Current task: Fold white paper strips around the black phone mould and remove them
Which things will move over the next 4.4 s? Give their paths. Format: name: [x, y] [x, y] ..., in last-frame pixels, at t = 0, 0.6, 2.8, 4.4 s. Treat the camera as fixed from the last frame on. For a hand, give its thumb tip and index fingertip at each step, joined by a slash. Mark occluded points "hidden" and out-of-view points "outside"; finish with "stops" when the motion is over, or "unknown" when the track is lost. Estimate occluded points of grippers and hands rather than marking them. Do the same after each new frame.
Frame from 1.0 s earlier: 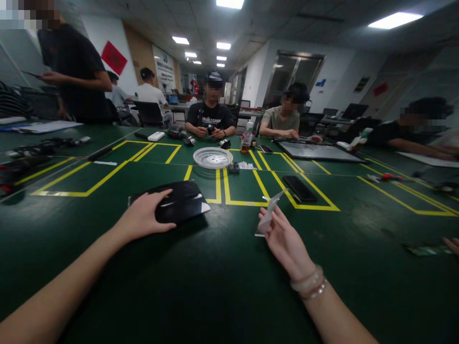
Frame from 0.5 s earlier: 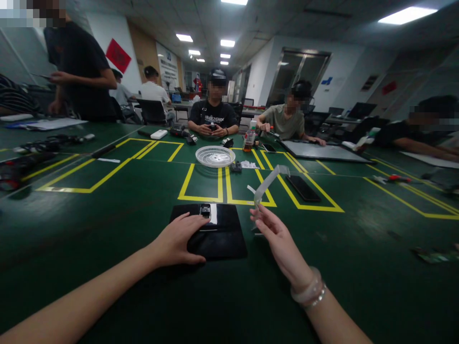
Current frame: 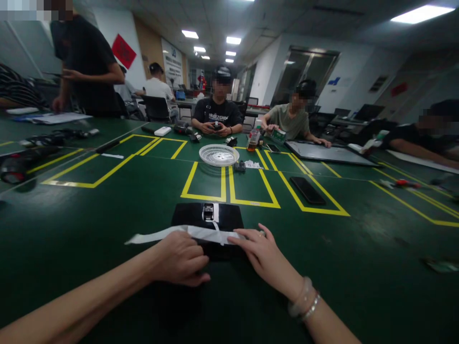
white flat ribbon strip: [188, 232] [188, 240] [109, 190] [235, 200]
left hand: [208, 273]/[205, 260] [206, 259]/[213, 246] [117, 191]/[106, 185] unknown
right hand: [250, 247]/[228, 240] [236, 258]/[222, 246] [258, 226]/[252, 214] [270, 218]/[261, 206]

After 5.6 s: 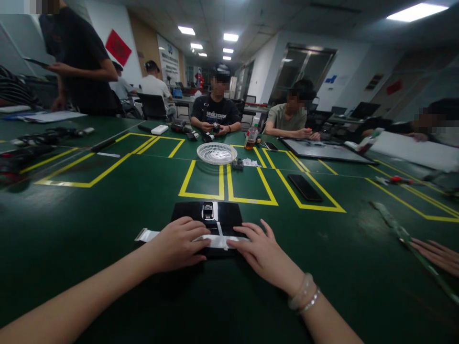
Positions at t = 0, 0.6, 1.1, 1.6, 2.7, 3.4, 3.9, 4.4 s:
black glossy plastic mould plate: [207, 228] [207, 229] [192, 210] [95, 185] [81, 197] [81, 197] [81, 196] [85, 194]
white flat ribbon strip: [191, 239] [192, 240] [179, 224] [100, 194] hidden [200, 230] [266, 202] [268, 208]
left hand: [203, 255]/[212, 244] [205, 259]/[212, 221] [192, 236]/[198, 208] [125, 190]/[105, 179] unknown
right hand: [241, 249]/[226, 241] [241, 241]/[232, 225] [247, 235]/[238, 220] [245, 238]/[236, 224] [245, 240]/[235, 225] [237, 251]/[228, 242] [270, 210]/[268, 207] [272, 210]/[267, 208]

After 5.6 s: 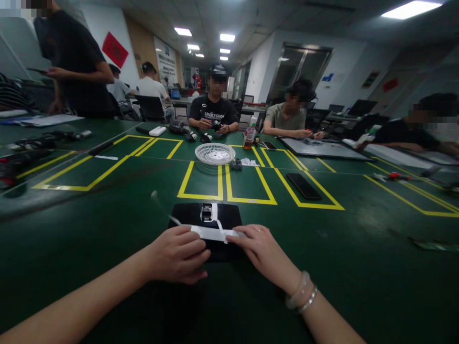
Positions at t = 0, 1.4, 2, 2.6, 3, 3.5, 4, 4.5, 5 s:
black glossy plastic mould plate: [206, 229] hidden hidden [90, 200] [90, 200] [90, 199] [93, 196] [194, 211] [211, 235]
white flat ribbon strip: [195, 232] hidden hidden [132, 194] [195, 231] [233, 193] [269, 200] [270, 203] [246, 177]
right hand: [245, 244]/[227, 237] [246, 240]/[234, 229] [245, 241]/[234, 230] [244, 243]/[229, 229] [236, 250]/[219, 238] [255, 221]/[254, 207] [274, 208]/[271, 205] [272, 210]/[269, 203] [250, 227]/[243, 211]

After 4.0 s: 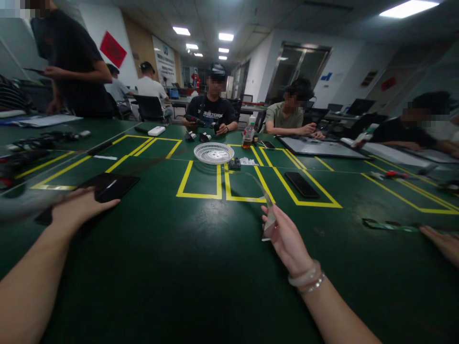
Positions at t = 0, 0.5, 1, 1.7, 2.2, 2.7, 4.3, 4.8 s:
black glossy plastic mould plate: [92, 196] [192, 210] [209, 233] [208, 232] [210, 232] [208, 233] [56, 204] [56, 205]
white flat ribbon strip: [267, 199] [267, 201] [243, 176] [187, 243] [186, 243] [186, 243] [79, 199] hidden
left hand: [113, 200]/[103, 193] [183, 236]/[188, 206] [202, 264]/[213, 232] [206, 263]/[212, 222] [208, 264]/[214, 224] [208, 262]/[215, 225] [101, 199]/[80, 210] unknown
right hand: [271, 206]/[268, 203] [270, 208]/[267, 202] [247, 225]/[241, 210] [232, 255]/[224, 247] [224, 259]/[220, 246] [221, 262]/[216, 244] [244, 235]/[236, 225] unknown

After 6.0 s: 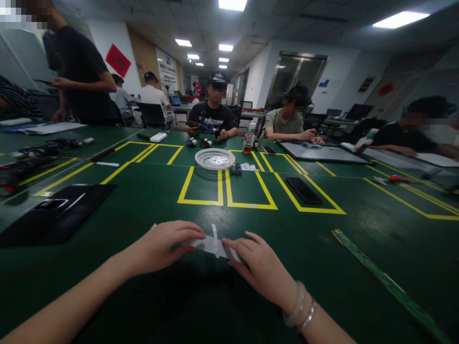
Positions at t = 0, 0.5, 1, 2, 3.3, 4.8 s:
black glossy plastic mould plate: [57, 213] [57, 213] [97, 221] [211, 244] [205, 239] [62, 210]
white flat ribbon strip: [199, 244] [265, 185] [281, 202] [264, 187] [186, 250] [83, 209]
left hand: [193, 247]/[207, 239] [113, 200]/[87, 200] unknown
right hand: [232, 261]/[221, 242] [276, 211]/[279, 203] [285, 211]/[283, 210] [265, 219]/[260, 207] [247, 242]/[237, 235] [245, 245]/[237, 241]

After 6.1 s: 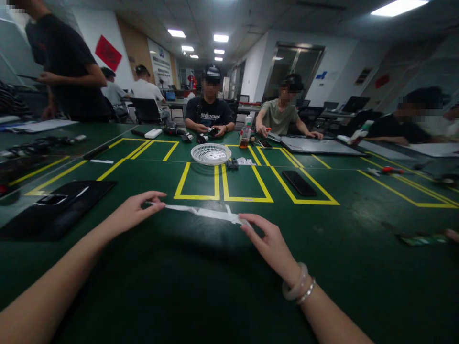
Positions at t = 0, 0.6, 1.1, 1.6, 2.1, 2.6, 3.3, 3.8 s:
black glossy plastic mould plate: [57, 208] [57, 208] [86, 198] [207, 234] [210, 237] [207, 236] [207, 235] [157, 192]
white flat ribbon strip: [204, 212] [288, 199] [280, 209] [282, 203] [280, 179] [186, 248] [188, 248] [144, 207]
left hand: [163, 202]/[165, 197] [103, 202]/[81, 209] [114, 201]/[109, 193] [201, 264]/[209, 237] [206, 268]/[214, 235] [201, 263]/[212, 256] [205, 267]/[213, 226] [164, 210]/[157, 190]
right hand: [243, 227]/[237, 217] [288, 201]/[290, 198] [283, 203]/[284, 201] [283, 203]/[282, 202] [274, 203]/[273, 194] [236, 250]/[221, 246] [233, 251]/[221, 236] [245, 231]/[241, 230]

